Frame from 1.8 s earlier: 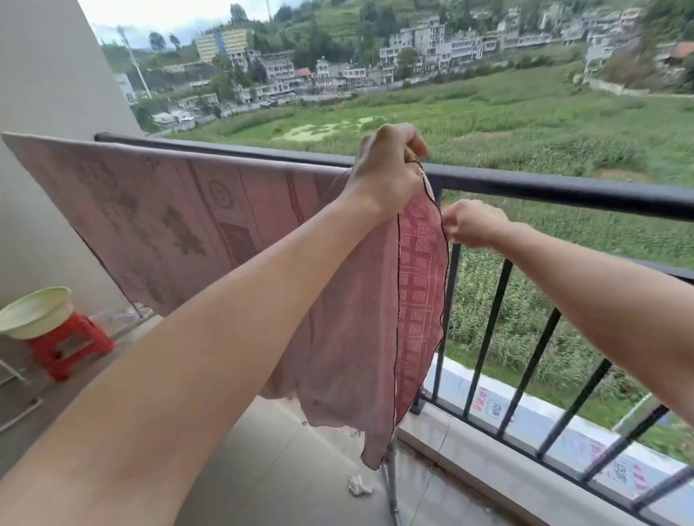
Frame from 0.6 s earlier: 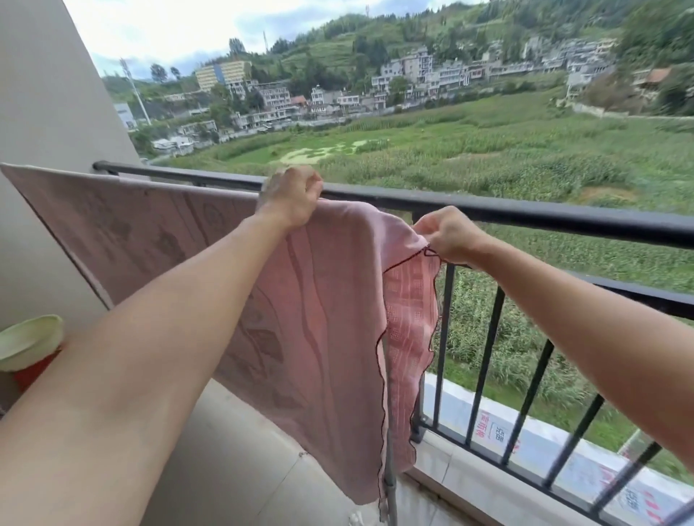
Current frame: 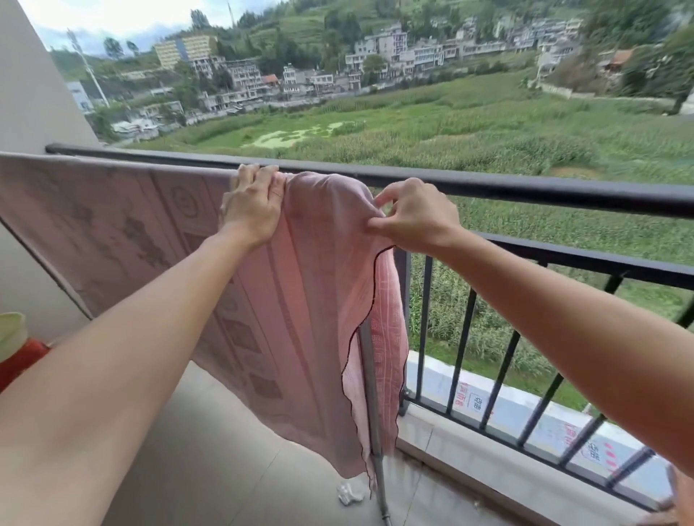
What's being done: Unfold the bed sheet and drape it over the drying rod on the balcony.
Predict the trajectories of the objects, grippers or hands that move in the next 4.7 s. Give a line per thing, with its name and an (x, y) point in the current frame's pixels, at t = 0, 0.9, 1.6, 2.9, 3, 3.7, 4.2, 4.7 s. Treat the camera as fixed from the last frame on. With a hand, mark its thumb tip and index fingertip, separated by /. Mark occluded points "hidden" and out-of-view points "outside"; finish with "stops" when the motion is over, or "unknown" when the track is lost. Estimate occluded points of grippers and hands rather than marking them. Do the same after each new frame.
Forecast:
pink patterned bed sheet: (222, 298) (268, 279) (268, 279) (268, 279) (268, 279) (26, 200) (15, 206) (21, 211)
left hand: (278, 175)/(274, 168) (87, 273)/(89, 265) outside outside outside outside outside outside
right hand: (360, 221)/(373, 210) (146, 235)/(154, 221) outside outside outside outside outside outside

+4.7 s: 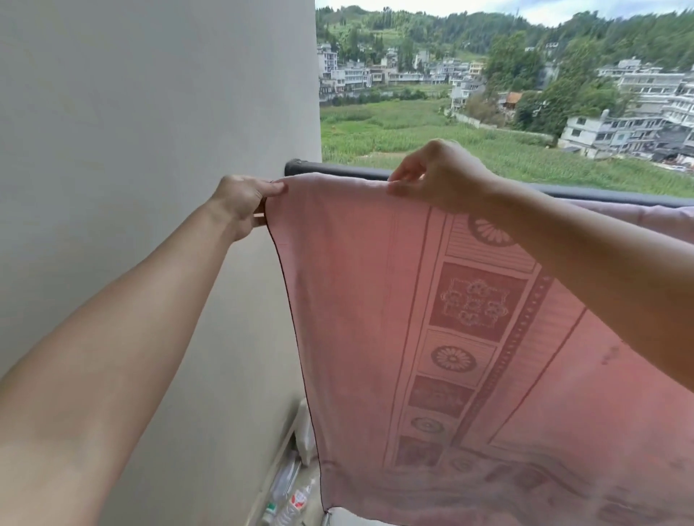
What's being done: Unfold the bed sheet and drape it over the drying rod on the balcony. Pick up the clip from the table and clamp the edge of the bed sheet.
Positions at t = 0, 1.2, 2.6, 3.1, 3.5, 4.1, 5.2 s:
pink patterned bed sheet: (499, 358) (487, 323) outside stops
left hand: (287, 189)/(284, 186) (278, 167)/(273, 183) outside outside unknown
right hand: (386, 185)/(391, 183) (395, 182)/(403, 177) outside unknown

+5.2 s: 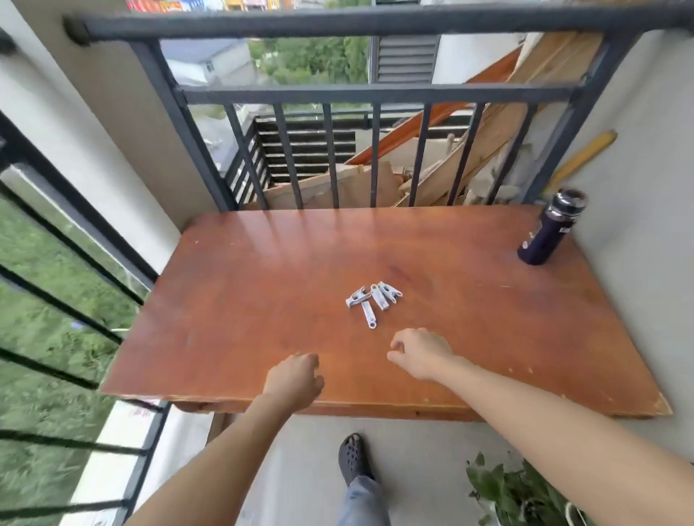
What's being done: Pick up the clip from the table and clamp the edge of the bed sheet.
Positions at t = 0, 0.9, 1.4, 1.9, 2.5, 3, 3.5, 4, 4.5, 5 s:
white plastic clip: (369, 314) (395, 304) (378, 292) (205, 455) hidden hidden hidden hidden hidden hidden
white plastic clip: (357, 297) (364, 286) (313, 307) outside hidden hidden hidden hidden hidden hidden
left hand: (318, 373)/(317, 362) (368, 297)/(362, 291) (310, 320)/(297, 314) outside unknown
right hand: (387, 352)/(390, 349) (400, 320)/(409, 319) (368, 309)/(380, 306) (200, 480)/(215, 454) unknown

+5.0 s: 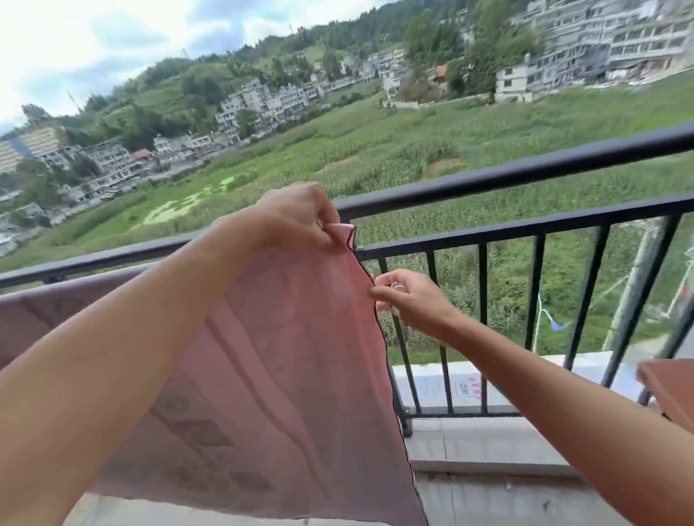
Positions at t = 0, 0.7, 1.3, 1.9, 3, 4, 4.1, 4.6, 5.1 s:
pink patterned bed sheet: (233, 380) (230, 370) (224, 372) (203, 373) (260, 329) (280, 335) (287, 333) (289, 345) (303, 365)
white plastic clip: (398, 289) (394, 251) (363, 270) stops
white plastic clip: (320, 224) (326, 218) (328, 219) (324, 381) (466, 444) (486, 469) (497, 475) (450, 454) (427, 435)
left hand: (349, 242)/(334, 244) (355, 241)/(344, 248) (358, 240)/(350, 245) (338, 387)/(341, 374) (381, 355)/(380, 357) (393, 389)/(393, 399) (395, 384)/(397, 395) (394, 401)/(399, 396) (400, 404)/(405, 409)
right hand: (369, 287)/(374, 290) (413, 255)/(410, 242) (375, 267)/(372, 257) (400, 358)/(400, 347) (475, 452)/(488, 451) (484, 479)/(500, 477) (494, 486)/(510, 483) (457, 462)/(468, 465) (427, 442)/(437, 445)

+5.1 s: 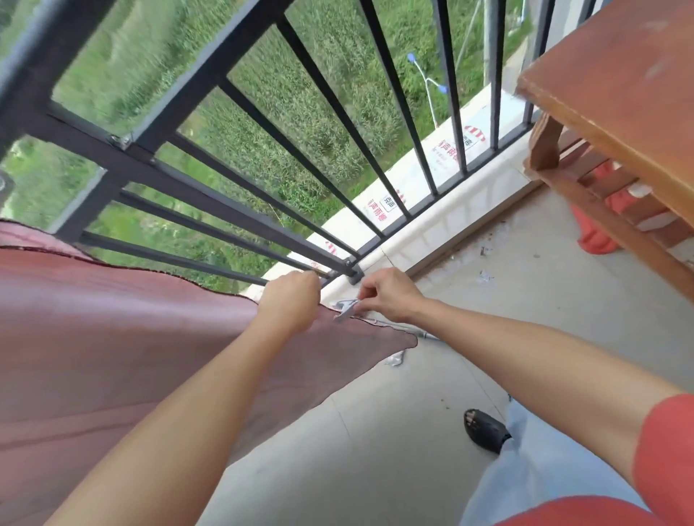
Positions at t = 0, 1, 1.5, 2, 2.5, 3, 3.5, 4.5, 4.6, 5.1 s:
pink patterned bed sheet: (141, 363) (148, 362) (118, 347) stops
white plastic clip: hidden hidden outside outside outside outside outside (392, 431) (324, 473) outside
left hand: (304, 299)/(314, 298) (329, 300)/(327, 293) (519, 283)/(515, 274) outside outside outside outside outside/(327, 513) outside outside
right hand: (353, 311)/(364, 305) (367, 315)/(361, 283) (629, 322)/(637, 306) outside outside outside outside (384, 450)/(405, 442) (315, 496)/(334, 472) outside

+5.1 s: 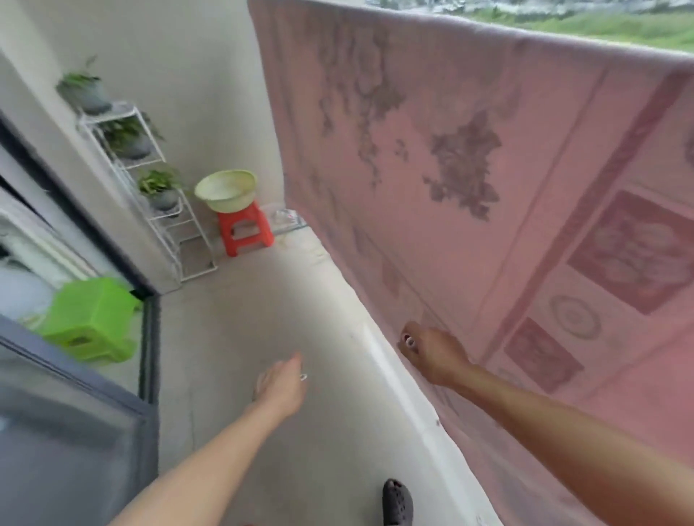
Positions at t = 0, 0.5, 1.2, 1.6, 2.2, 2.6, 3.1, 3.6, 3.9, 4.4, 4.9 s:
pink patterned bed sheet: (477, 206) (477, 206) (477, 206) (477, 206) (268, 46) (275, 43) (271, 35) stops
white plastic clip: (410, 342) (277, 229) (260, 137) (249, 88) outside outside outside outside outside (259, 8) (260, 10)
white plastic clip: (303, 377) (215, 264) (206, 162) (210, 122) (233, 46) (253, 27) (255, 29) stops
left hand: (302, 376)/(299, 368) (212, 259)/(212, 252) (204, 159)/(206, 154) (211, 119)/(211, 117) (235, 52)/(230, 47) (258, 26)/(261, 25) (264, 21)/(260, 21) stops
right hand: (401, 341)/(407, 342) (268, 230)/(277, 227) (253, 138)/(261, 139) (242, 88)/(247, 87) outside outside outside outside outside (254, 6)/(258, 5) (252, 8)/(262, 8)

